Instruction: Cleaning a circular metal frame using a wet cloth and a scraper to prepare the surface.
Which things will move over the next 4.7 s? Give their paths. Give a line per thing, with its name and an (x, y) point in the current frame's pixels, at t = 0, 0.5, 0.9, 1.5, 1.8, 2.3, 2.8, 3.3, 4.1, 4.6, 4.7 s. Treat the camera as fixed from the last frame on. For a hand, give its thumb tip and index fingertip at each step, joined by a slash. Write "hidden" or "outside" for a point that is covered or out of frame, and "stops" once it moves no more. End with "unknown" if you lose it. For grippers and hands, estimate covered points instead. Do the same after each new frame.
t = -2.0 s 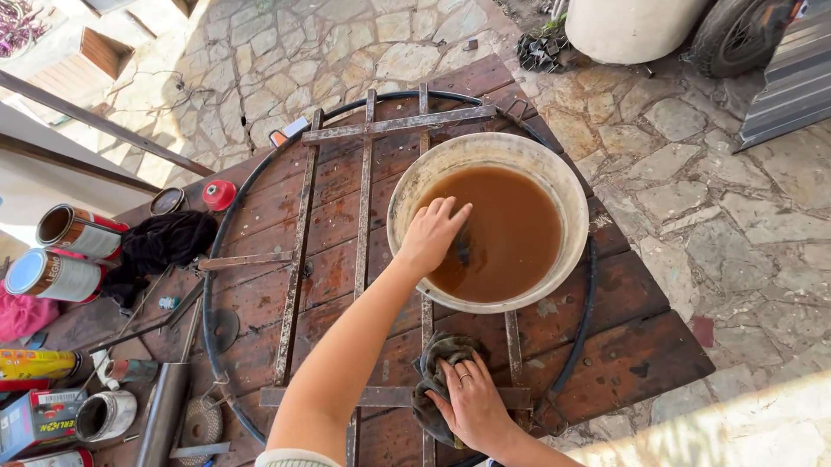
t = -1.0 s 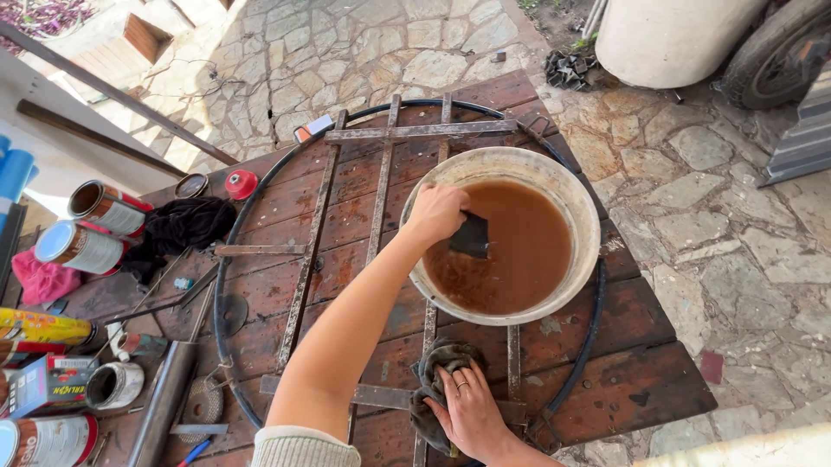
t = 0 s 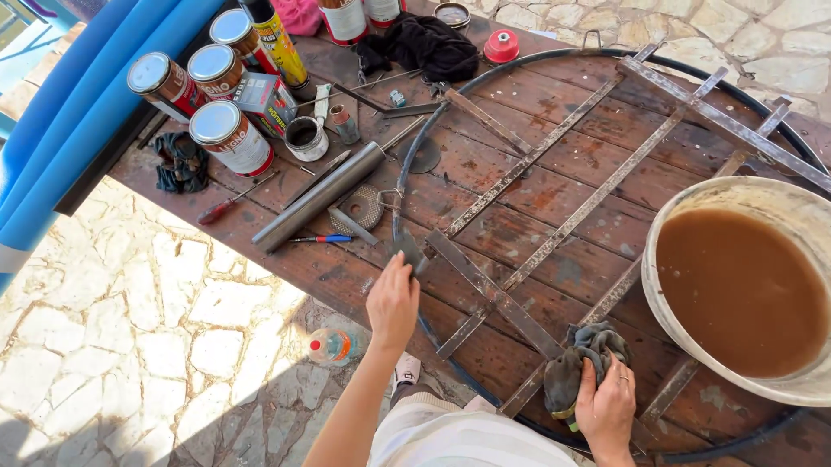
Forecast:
dark wet sandpaper piece: (406, 253) (407, 257) (409, 260) (409, 256) (401, 257) (407, 267) (404, 260) (403, 267) (393, 268) (404, 260) (400, 266)
left hand: (413, 275)/(410, 265) (417, 284)/(418, 253) (420, 284)/(422, 254) (416, 284)/(421, 252) (414, 281)/(412, 251) (414, 297)/(422, 264) (416, 284)/(415, 253) (409, 294)/(419, 261) (397, 294)/(406, 258) (412, 288)/(415, 253) (403, 296)/(412, 260)

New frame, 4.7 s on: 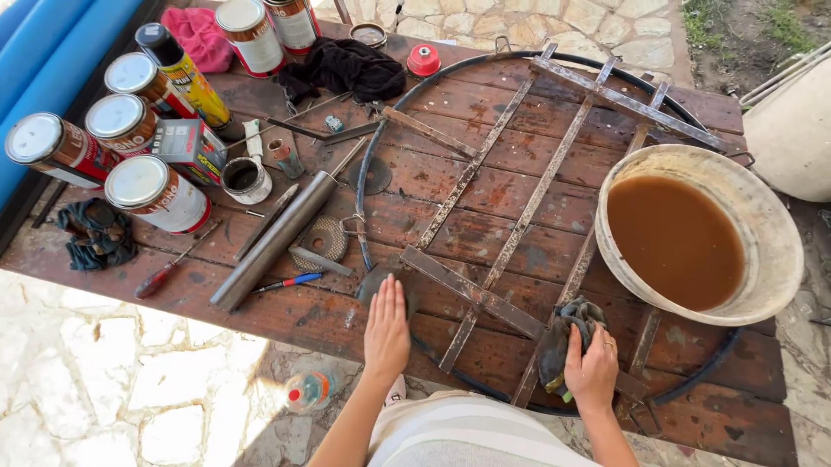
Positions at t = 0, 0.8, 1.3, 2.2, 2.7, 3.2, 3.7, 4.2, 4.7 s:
left hand: (396, 318)/(397, 280) (400, 304)/(395, 271) (417, 319)/(412, 283) (425, 306)/(408, 274) (413, 315)/(390, 286) (421, 306)/(398, 278) (418, 306)/(396, 278) (397, 319)/(396, 283) (409, 310)/(401, 277)

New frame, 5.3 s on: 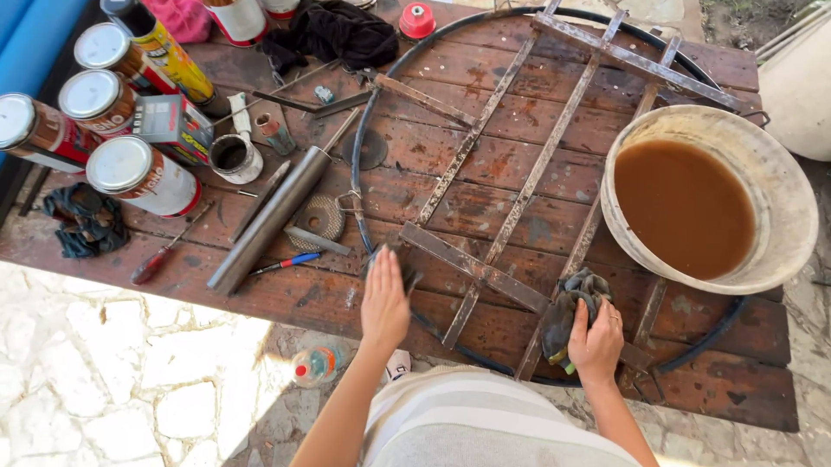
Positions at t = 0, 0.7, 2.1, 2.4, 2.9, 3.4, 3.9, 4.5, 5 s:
left hand: (403, 290)/(395, 254) (414, 280)/(393, 251) (413, 280)/(401, 249) (415, 281)/(398, 252) (422, 291)/(404, 258) (411, 287)/(396, 253) (422, 286)/(402, 254) (419, 285)/(399, 255) (423, 300)/(409, 265)

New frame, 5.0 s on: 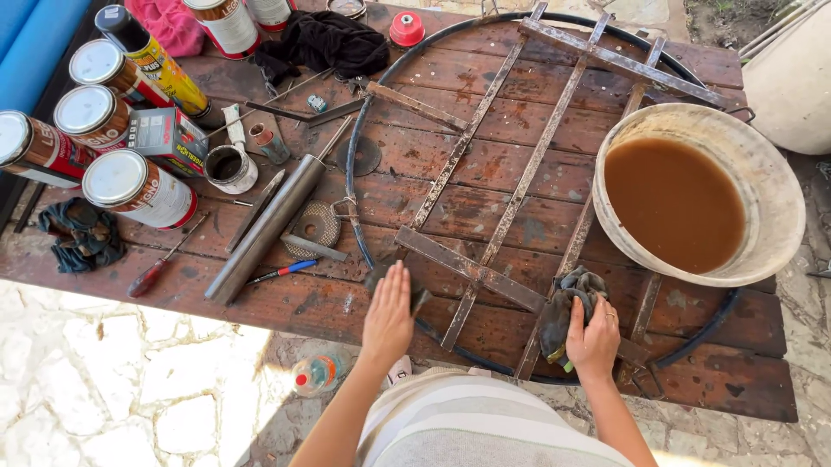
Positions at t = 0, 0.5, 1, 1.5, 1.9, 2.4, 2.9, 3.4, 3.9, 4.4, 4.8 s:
dark wet sandpaper piece: (393, 282) (398, 272) (389, 276) (394, 265) (385, 265) (384, 261) (376, 267) (379, 258) (368, 276) (376, 264) (373, 259)
left hand: (419, 304)/(404, 269) (423, 296)/(405, 265) (415, 292)/(395, 263) (414, 282)/(390, 255) (403, 275)/(382, 249) (412, 280)/(398, 254) (403, 287)/(389, 260) (406, 278)/(391, 252) (397, 297)/(384, 268) (400, 287)/(385, 258) (404, 279)/(389, 252)

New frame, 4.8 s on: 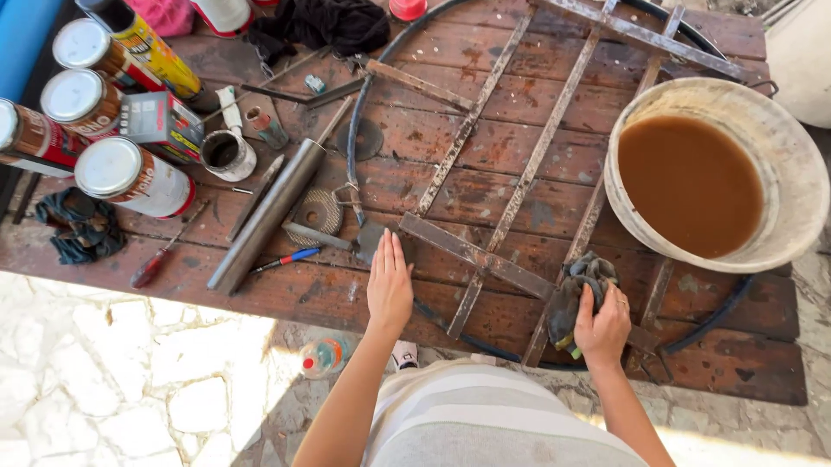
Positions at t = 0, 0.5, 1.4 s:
dark wet sandpaper piece: (378, 246) (383, 257) (375, 267)
left hand: (410, 267)/(395, 239) (420, 277)/(393, 246) (395, 298)/(375, 255)

